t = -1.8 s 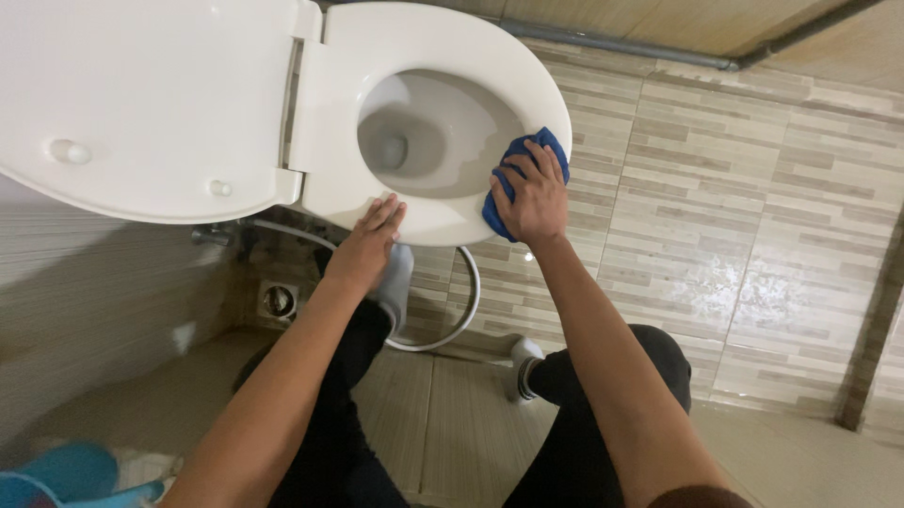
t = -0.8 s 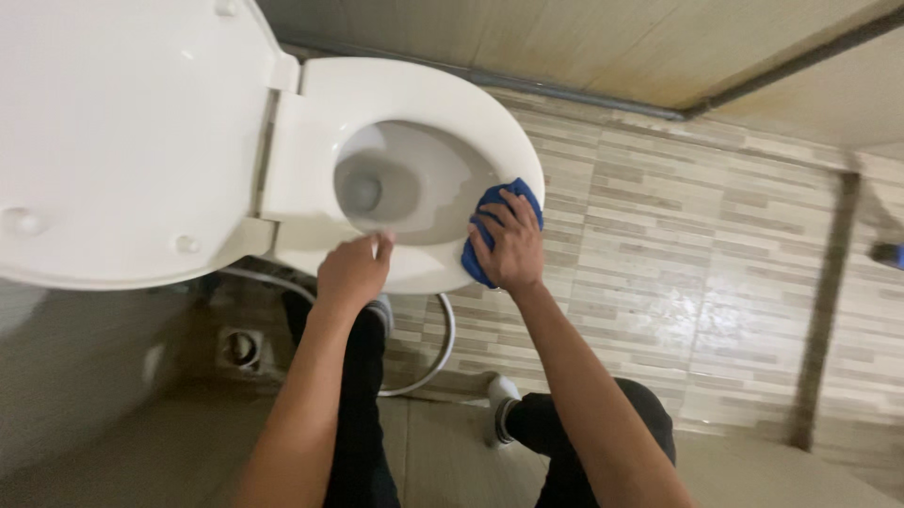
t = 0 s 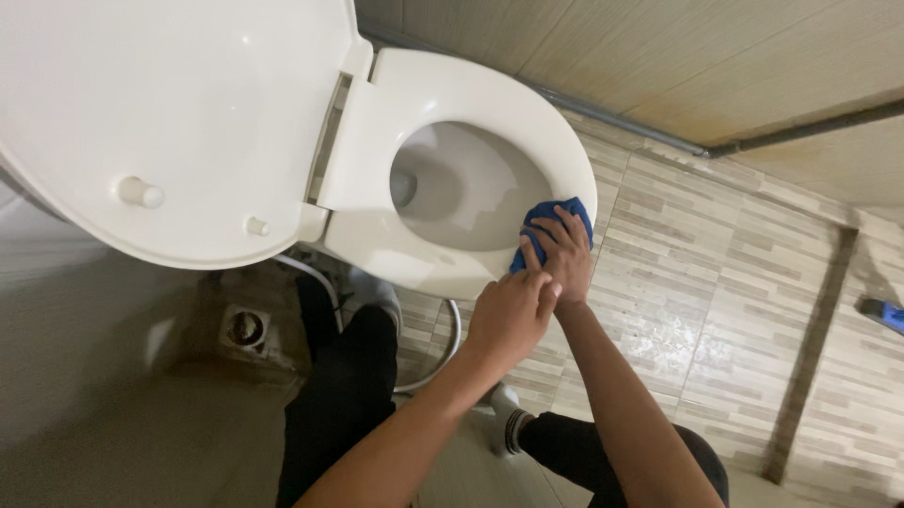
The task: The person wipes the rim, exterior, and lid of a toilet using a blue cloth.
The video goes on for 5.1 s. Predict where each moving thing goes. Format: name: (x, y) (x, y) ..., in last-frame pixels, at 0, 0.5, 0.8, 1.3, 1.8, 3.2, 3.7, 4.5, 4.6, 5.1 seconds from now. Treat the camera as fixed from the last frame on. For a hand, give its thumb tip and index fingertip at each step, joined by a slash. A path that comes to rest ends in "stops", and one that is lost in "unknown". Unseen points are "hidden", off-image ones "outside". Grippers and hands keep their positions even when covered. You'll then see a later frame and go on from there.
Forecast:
blue cloth: (552, 233) (553, 232) (555, 233) (556, 233) (495, 273) (441, 106) (551, 149) (366, 225) (354, 209) (346, 177)
left hand: (555, 288)/(542, 289) (565, 285)/(554, 277) (559, 279)/(552, 273) (569, 281)/(563, 275) (485, 202)/(481, 198) (381, 153)/(368, 148) (377, 159)/(363, 151) (322, 231)/(318, 224) (310, 230)/(307, 221) (281, 226)/(293, 213)
right hand: (525, 238)/(529, 231) (524, 238)/(529, 232) (525, 238)/(528, 232) (525, 239)/(530, 233) (461, 280)/(477, 253) (425, 86)/(445, 48) (545, 122)/(565, 95) (346, 239)/(364, 201) (341, 214)/(357, 179) (337, 162)/(354, 127)

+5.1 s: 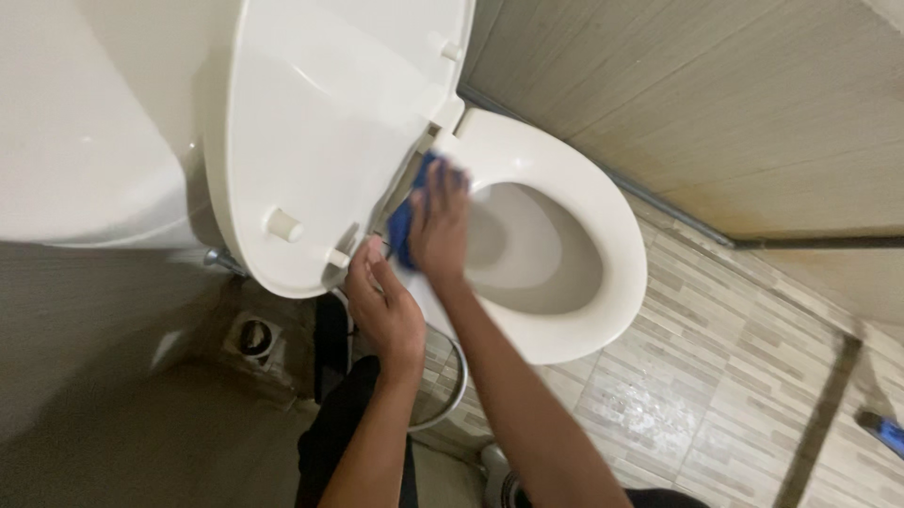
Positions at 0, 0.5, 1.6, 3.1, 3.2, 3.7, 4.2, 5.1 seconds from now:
blue cloth: (421, 209) (438, 306) (484, 315) (518, 144) (556, 162) (497, 145) (437, 284) (496, 323)
left hand: (374, 253)/(378, 239) (477, 323)/(449, 285) (518, 336)/(516, 295) (541, 156)/(533, 114) (579, 179)/(575, 136) (514, 155)/(508, 109) (458, 297)/(441, 253) (454, 272)/(445, 249)
right hand: (418, 194)/(439, 164) (526, 283)/(533, 258) (617, 281)/(637, 268) (617, 286)/(633, 275) (616, 286)/(634, 275) (615, 286)/(634, 275) (618, 285)/(637, 272) (450, 349)/(470, 306)

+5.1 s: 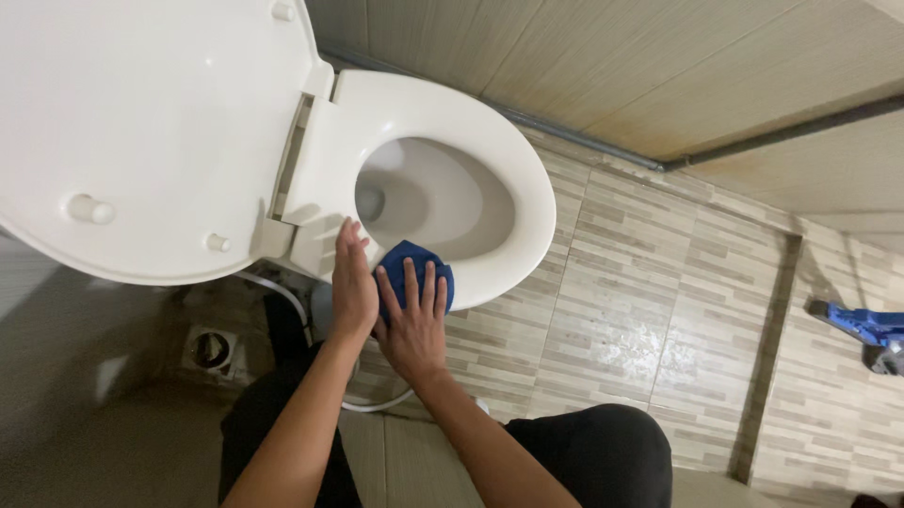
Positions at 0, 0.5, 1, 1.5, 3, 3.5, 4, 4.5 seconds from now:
blue cloth: (414, 284) (502, 267) (508, 267) (485, 283) (476, 299) (413, 297) (468, 295) (404, 281)
left hand: (353, 241)/(351, 222) (431, 241)/(424, 227) (438, 261)/(432, 250) (400, 276)/(393, 262) (364, 242)/(345, 221) (350, 237)/(333, 221) (356, 237)/(343, 223) (344, 241)/(345, 233)
right hand: (373, 318)/(383, 272) (491, 261)/(495, 248) (491, 262)/(498, 247) (474, 284)/(479, 258) (471, 295)/(478, 268) (403, 286)/(404, 260) (451, 281)/(455, 260) (366, 290)/(371, 245)

